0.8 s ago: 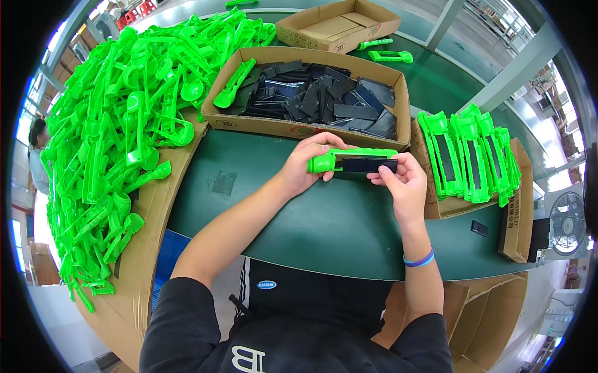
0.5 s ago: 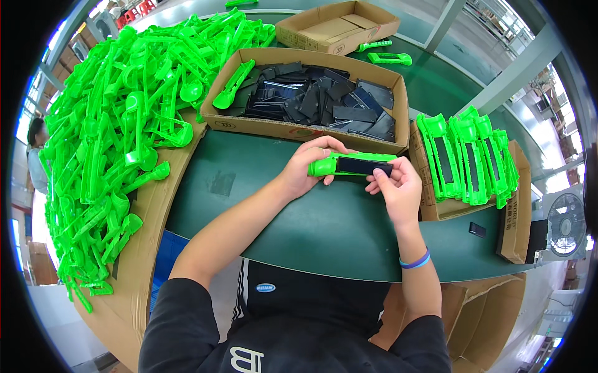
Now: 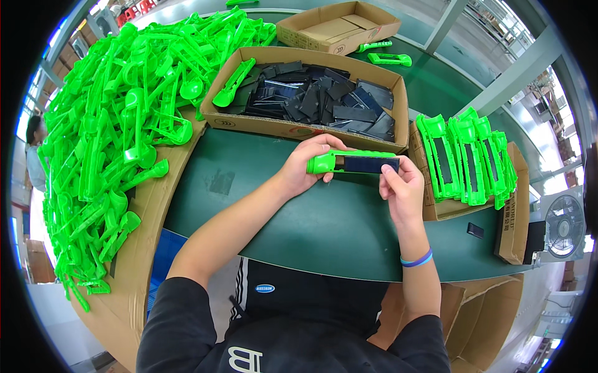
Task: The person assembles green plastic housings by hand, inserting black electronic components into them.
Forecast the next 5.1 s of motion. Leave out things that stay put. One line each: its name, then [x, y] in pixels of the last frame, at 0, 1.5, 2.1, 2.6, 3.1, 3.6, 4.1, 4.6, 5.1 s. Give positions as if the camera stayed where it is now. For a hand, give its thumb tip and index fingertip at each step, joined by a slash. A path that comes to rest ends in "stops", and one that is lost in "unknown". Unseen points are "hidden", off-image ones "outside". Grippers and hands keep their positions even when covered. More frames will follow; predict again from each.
green plastic flashlight housing: [352, 161] [360, 178] [361, 177] [355, 172] [354, 166] stops
black rectangular solar panel: [371, 165] [386, 155] [398, 160] [381, 161] [365, 166] [376, 162] [364, 167] stops
left hand: [327, 144]/[343, 146] [347, 170]/[351, 162] [353, 166]/[358, 168] [340, 155]/[351, 161] [326, 149]/[347, 154] [325, 144]/[347, 149] [329, 147]/[349, 155] [330, 148]/[349, 157] [330, 141]/[348, 152]
right hand: [384, 166]/[386, 164] [383, 167]/[386, 152] [401, 161]/[405, 149] [391, 163]/[401, 141] [382, 168]/[380, 169] [391, 164]/[388, 163] [379, 167]/[377, 171] [377, 168]/[375, 169] [376, 167]/[399, 155]

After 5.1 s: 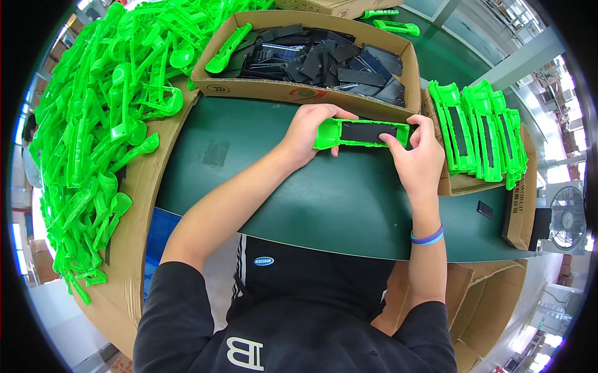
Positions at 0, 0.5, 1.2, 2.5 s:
green plastic flashlight housing: [362, 133] [357, 146] [357, 140] [316, 138]
black rectangular solar panel: [368, 132] [363, 146] [362, 141] [317, 148]
left hand: [334, 106]/[353, 119] [335, 115]/[351, 130] [335, 112]/[351, 125] [299, 72]/[330, 88]
right hand: [384, 136]/[409, 124] [375, 149]/[375, 152] [380, 144]/[378, 140] [312, 142]/[310, 138]

